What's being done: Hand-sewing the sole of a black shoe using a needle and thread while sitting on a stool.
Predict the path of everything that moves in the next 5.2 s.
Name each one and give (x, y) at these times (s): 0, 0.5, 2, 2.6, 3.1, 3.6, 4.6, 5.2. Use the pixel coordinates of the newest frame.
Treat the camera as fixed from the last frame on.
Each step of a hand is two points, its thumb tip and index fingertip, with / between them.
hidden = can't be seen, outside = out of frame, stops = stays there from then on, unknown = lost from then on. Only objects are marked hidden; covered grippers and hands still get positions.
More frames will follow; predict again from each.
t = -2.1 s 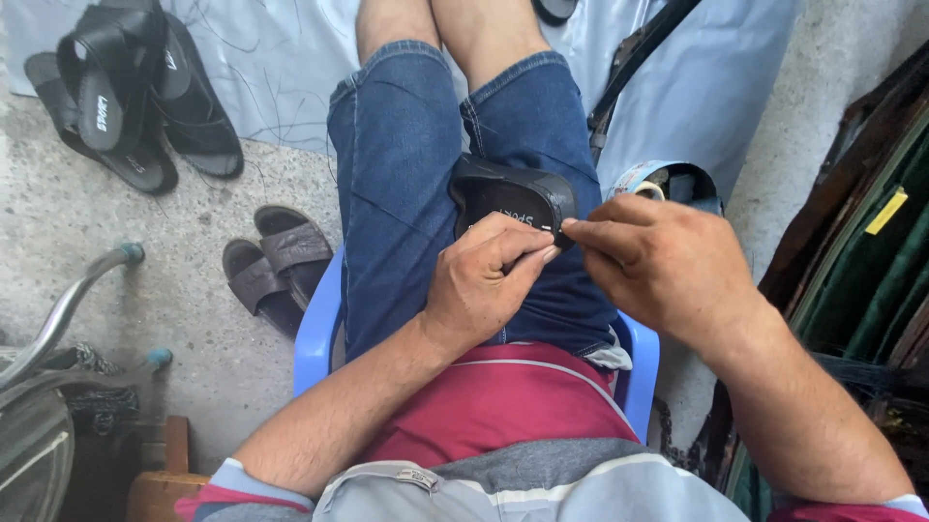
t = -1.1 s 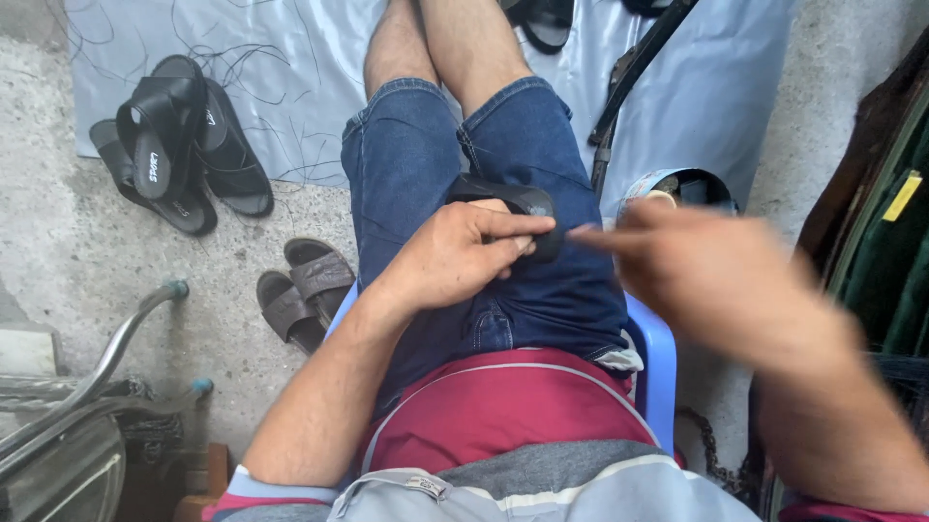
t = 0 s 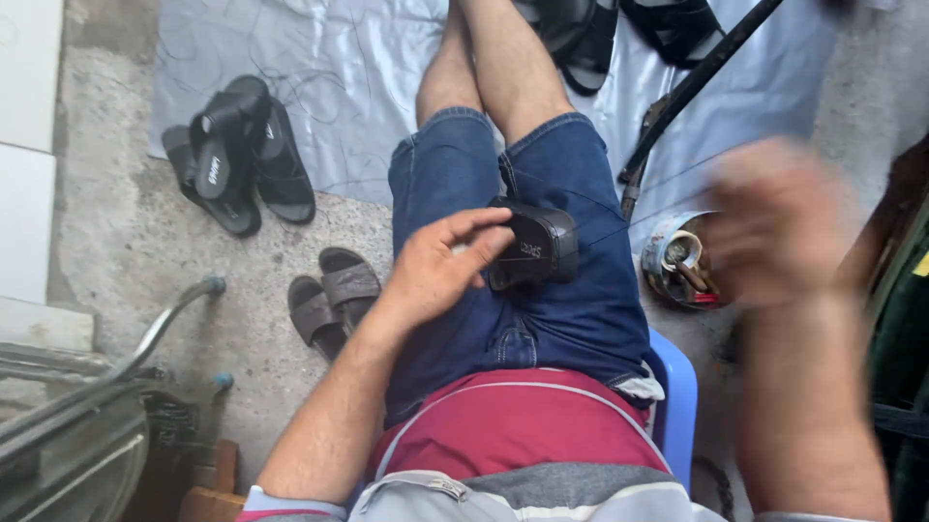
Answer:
sewing awl with brass collar: (640, 256) (655, 249) (567, 247) (566, 255) (578, 253) (575, 254) hidden (617, 242)
black sewing thread: (595, 203) (591, 199) hidden (435, 194) (435, 215) (443, 193) (599, 246) (573, 251)
left hand: (501, 237)/(506, 210) (500, 279)/(516, 267) (347, 203)/(320, 172) (553, 275)/(549, 264) (569, 273)/(567, 264) (562, 272)/(563, 266) (553, 249)/(577, 229) (526, 289)/(537, 220)
right hand: (688, 225)/(684, 209) (634, 257)/(629, 205) (609, 274)/(568, 248) (609, 263)/(567, 249) (610, 261)/(582, 246) (605, 262)/(581, 250) (679, 261)/(645, 225) (583, 252)/(579, 259)

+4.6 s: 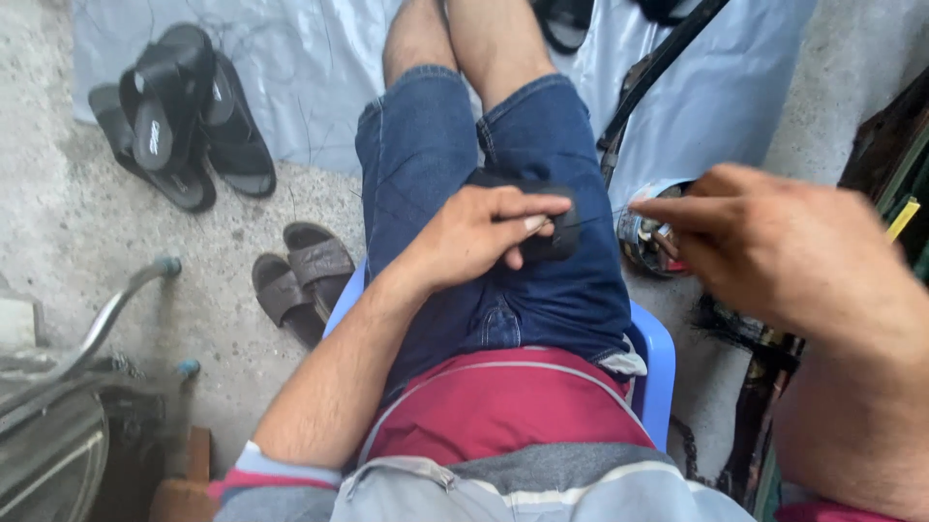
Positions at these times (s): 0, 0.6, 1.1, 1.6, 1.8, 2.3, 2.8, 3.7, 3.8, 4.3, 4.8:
black SPORT sandal: (534, 218) (515, 218) (517, 223) (520, 221) (519, 223) (519, 221) (526, 217) (534, 212) (545, 205) (533, 174) (526, 175)
sewing awl with brass collar: hidden (608, 217) (619, 222) (628, 226) (756, 159) (609, 226) (627, 211) (615, 197) (633, 173) (592, 148) (663, 144)
black sewing thread: (588, 220) (561, 227) (580, 162) (573, 233) (572, 233) (569, 234) (573, 225) hidden hidden hidden hidden
left hand: (539, 224)/(564, 203) (511, 268)/(521, 193) (481, 210)/(491, 195) (491, 265)/(502, 243) (484, 269)/(496, 243) (489, 264)/(501, 257) (526, 246)/(523, 207) (384, 196)/(397, 191) (325, 178)/(346, 172) (549, 227)/(528, 157) (453, 146)/(460, 136)
right hand: (671, 236)/(636, 198) (572, 229)/(567, 236) (753, 168)/(750, 161) (598, 230)/(596, 179) (709, 162)/(706, 150) (576, 238)/(569, 203) (584, 231)/(581, 227) (557, 251)/(558, 144) (574, 235)/(569, 122) (552, 177)/(548, 93) (656, 147)/(636, 105)

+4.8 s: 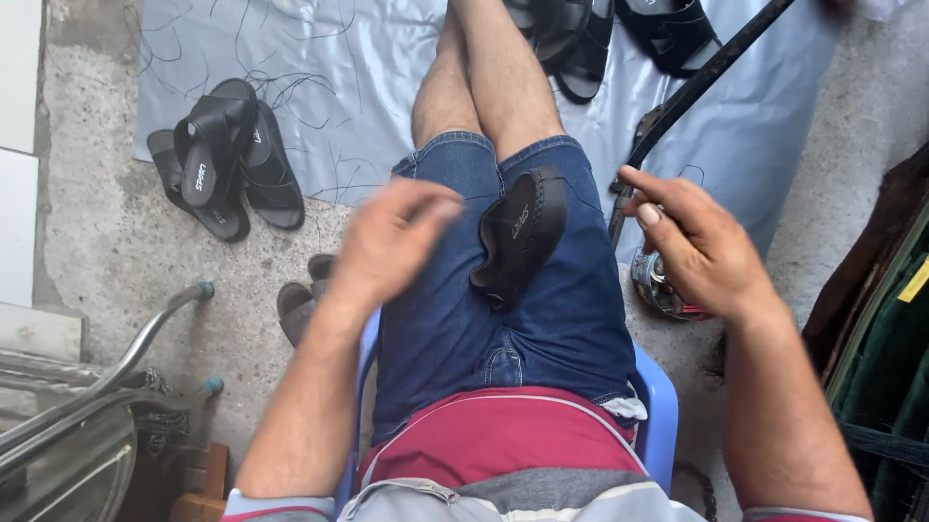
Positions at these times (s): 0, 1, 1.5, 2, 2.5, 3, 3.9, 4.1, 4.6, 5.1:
black SPORT sandal: (518, 235) (544, 207) (550, 204) (566, 207) (562, 201) (558, 227) (559, 239) (548, 245) (546, 228) (541, 230)
sewing awl with brass collar: (649, 210) (577, 218) (588, 216) (614, 222) (608, 215) (584, 219) hidden hidden (627, 223) (620, 221)
black sewing thread: hidden hidden hidden (430, 232) (427, 223) (489, 221) (615, 215) (605, 224) (576, 228) (568, 221)
left hand: (452, 207)/(459, 197) (555, 237)/(556, 227) (569, 234)/(570, 224) (598, 237)/(601, 228) (592, 232)/(593, 227) (539, 245)/(537, 240) (567, 223)/(589, 209) (550, 215)/(569, 207) (540, 245)/(543, 190) (537, 252)/(539, 196)
right hand: (643, 214)/(625, 173) (616, 239)/(584, 215) (631, 238)/(593, 211) (643, 240)/(623, 221) (631, 225)/(618, 217) (615, 234)/(595, 220) (655, 269)/(619, 224) (653, 265)/(633, 208) (583, 234)/(583, 228) (575, 225)/(574, 227)

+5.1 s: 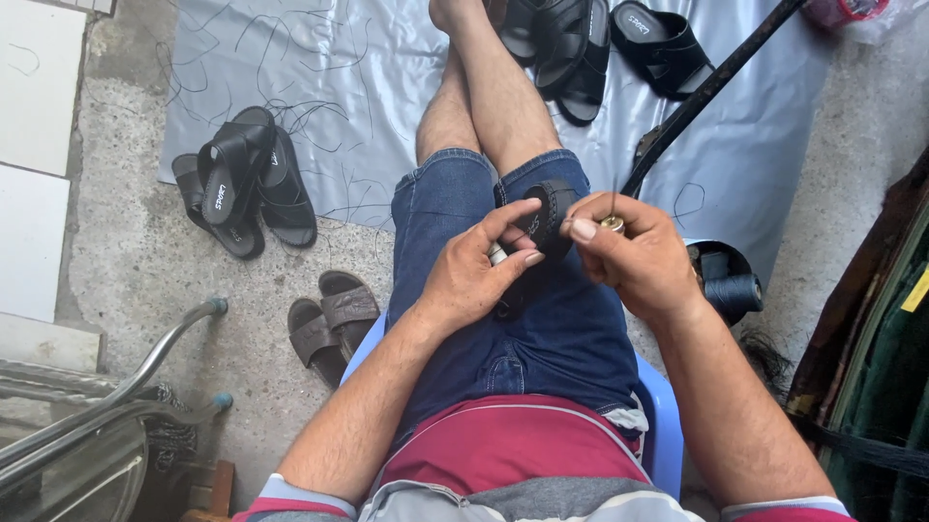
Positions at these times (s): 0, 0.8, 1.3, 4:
black SPORT sandal: (540, 235) (527, 245) (527, 243) (430, 392)
sewing awl with brass collar: (613, 223) (727, 214) (613, 231) hidden
black sewing thread: (565, 225) (595, 209) (572, 225) hidden
left hand: (537, 256)/(537, 203) (507, 228)/(521, 228) (503, 252)/(515, 251) outside
right hand: (571, 228)/(570, 230) (738, 146)/(767, 154) (577, 234)/(579, 218) unknown

